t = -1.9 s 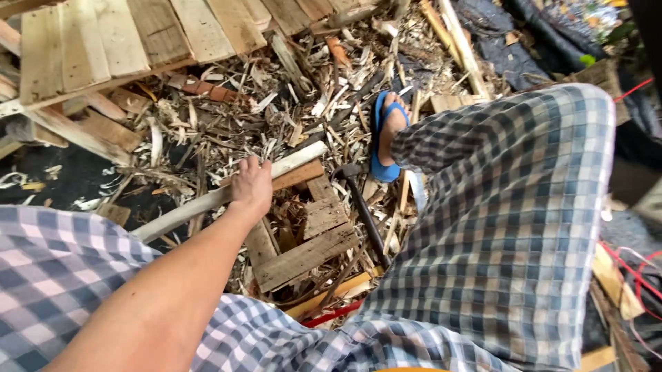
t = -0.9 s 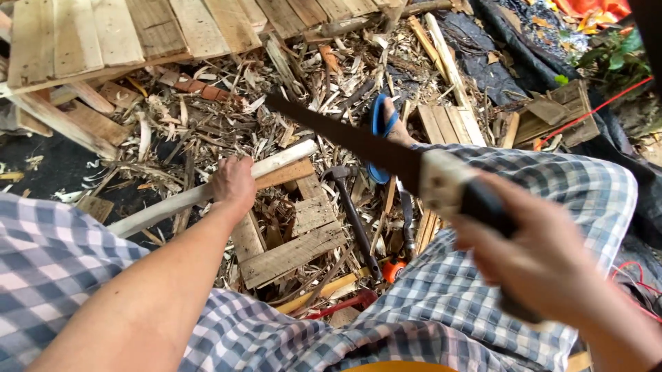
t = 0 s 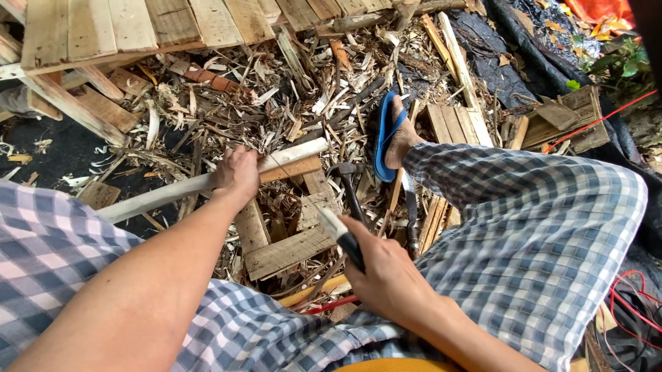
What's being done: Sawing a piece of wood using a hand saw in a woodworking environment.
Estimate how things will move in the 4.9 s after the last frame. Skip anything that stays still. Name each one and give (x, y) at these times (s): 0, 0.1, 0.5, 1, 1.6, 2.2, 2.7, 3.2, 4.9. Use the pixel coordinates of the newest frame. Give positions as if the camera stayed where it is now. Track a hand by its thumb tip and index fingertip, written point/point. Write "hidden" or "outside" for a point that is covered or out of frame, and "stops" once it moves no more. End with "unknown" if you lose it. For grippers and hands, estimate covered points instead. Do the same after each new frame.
hand saw with black and white handle: (326, 215) (327, 220) (331, 195) (332, 201) (321, 193) (317, 193) (331, 194) (379, 173) (396, 188)
left hand: (244, 166)/(254, 169) (242, 170)/(252, 167) (240, 168)/(251, 166) (250, 171)/(253, 170) (253, 165)/(254, 171) (256, 168)/(256, 172) stops
right hand: (352, 264)/(342, 219) (350, 265)/(341, 226) (344, 242)/(346, 209) (347, 249)/(347, 207) (337, 238)/(333, 203) (330, 236)/(322, 200) (347, 238)/(341, 202) (378, 212)/(383, 195) (390, 220)/(395, 205)

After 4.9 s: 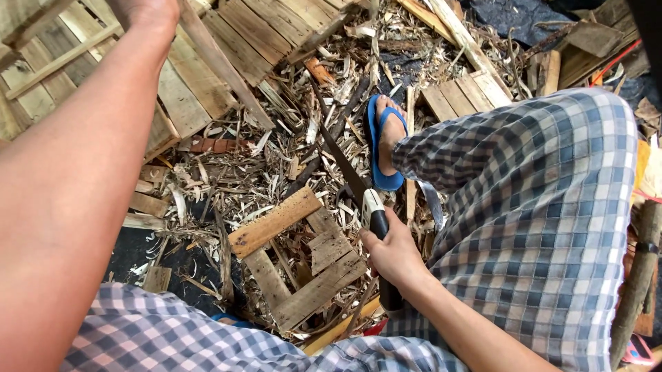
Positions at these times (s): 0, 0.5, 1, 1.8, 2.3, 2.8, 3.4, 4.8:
right hand: (368, 232)/(377, 212) (364, 234)/(376, 215) (362, 238)/(369, 219) (358, 240)/(364, 221) (359, 244)/(365, 218) stops

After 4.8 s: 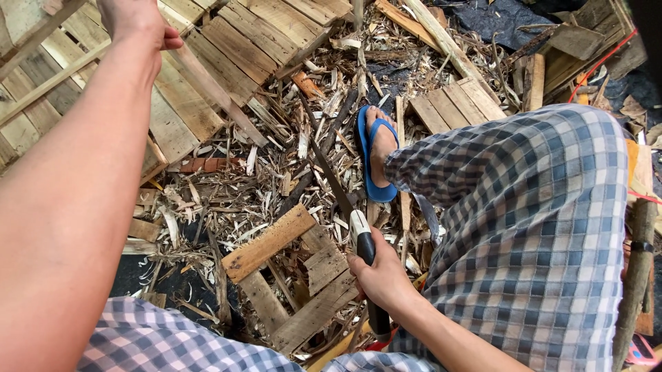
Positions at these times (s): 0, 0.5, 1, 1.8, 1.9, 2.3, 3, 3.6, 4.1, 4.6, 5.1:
long pale wooden stick: (171, 43) (174, 46) (175, 47) (177, 50) stops
left hand: outside (140, 7)/outside outside outside outside outside outside outside outside outside outside/(153, 3)

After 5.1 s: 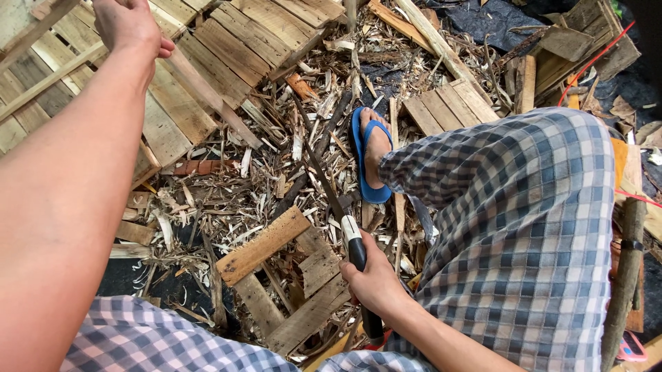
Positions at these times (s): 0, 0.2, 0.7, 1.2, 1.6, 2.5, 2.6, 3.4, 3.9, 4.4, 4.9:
long pale wooden stick: (173, 58) (173, 58) (173, 58) (186, 55) (211, 75) (234, 247) (235, 247) (243, 241) (246, 244) (251, 239) (244, 252)
hand saw with black and white handle: (346, 219) (347, 218) (348, 220) (352, 217) (360, 219) (356, 220) (344, 220) (295, 259) (297, 269) (306, 270) (310, 267)
left hand: outside/(142, 11) outside/(138, 7) (128, 6)/(131, 3) outside outside/(203, 18) (258, 237)/(254, 210) (260, 235)/(255, 210) (251, 225)/(256, 210) (254, 224)/(246, 222) (272, 211)/(274, 219) (273, 213)/(257, 204)
right hand: (346, 267)/(354, 232) (345, 267)/(355, 234) (347, 268)/(357, 234) (348, 266)/(357, 233) (356, 266)/(365, 231) (383, 271)/(373, 238) (373, 277)/(364, 232) (327, 314)/(317, 257) (327, 321)/(313, 266) (332, 316)/(320, 270) (336, 314)/(323, 272)

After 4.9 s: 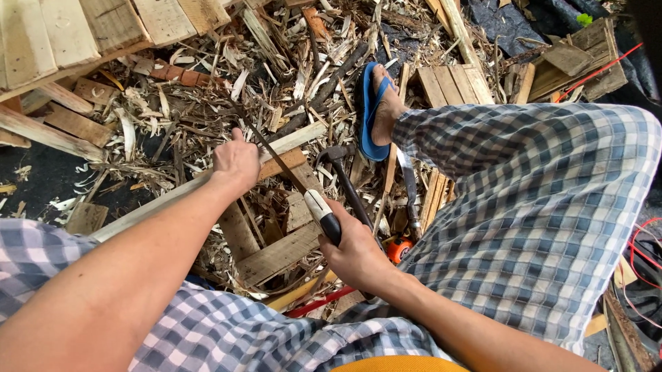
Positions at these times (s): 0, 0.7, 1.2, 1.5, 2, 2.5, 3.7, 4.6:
hand saw with black and white handle: (309, 193) (308, 192) (305, 191) (300, 180) (303, 182) (301, 181) (309, 189) (312, 186)
left hand: (252, 150)/(237, 136) (256, 164)/(251, 162) (257, 157)/(255, 159) (255, 155)/(257, 157) (235, 158)/(222, 168) (236, 163)/(227, 173) (258, 148)/(261, 156) (239, 161)/(243, 155)
right hand: (326, 240)/(319, 203) (324, 238)/(317, 203) (321, 238)/(315, 203) (316, 228)/(310, 195) (322, 227)/(313, 194) (318, 229)/(312, 194) (326, 238)/(321, 200) (328, 234)/(326, 194)

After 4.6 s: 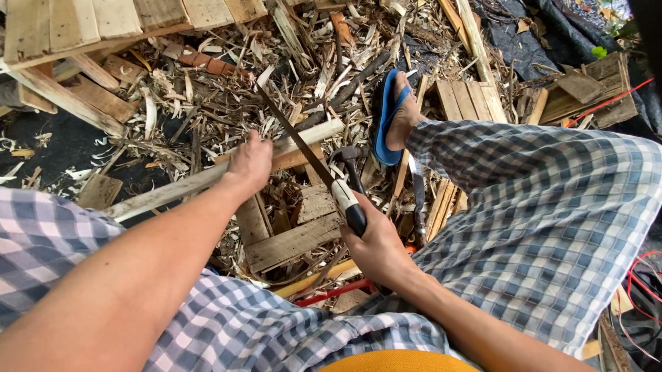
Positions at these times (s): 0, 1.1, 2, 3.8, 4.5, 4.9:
hand saw with black and white handle: (335, 185) (336, 191) (333, 204) (333, 194) (329, 190) (341, 209)
left hand: (259, 154)/(262, 149) (266, 157)/(267, 160) (268, 156)/(267, 161) (275, 154)/(269, 155) (278, 156)/(275, 160) (273, 156)/(269, 159)
right hand: (347, 233)/(347, 195) (338, 230)/(334, 193) (338, 239)/(331, 207) (334, 231)/(328, 204) (330, 226)/(326, 202) (340, 242)/(335, 218)

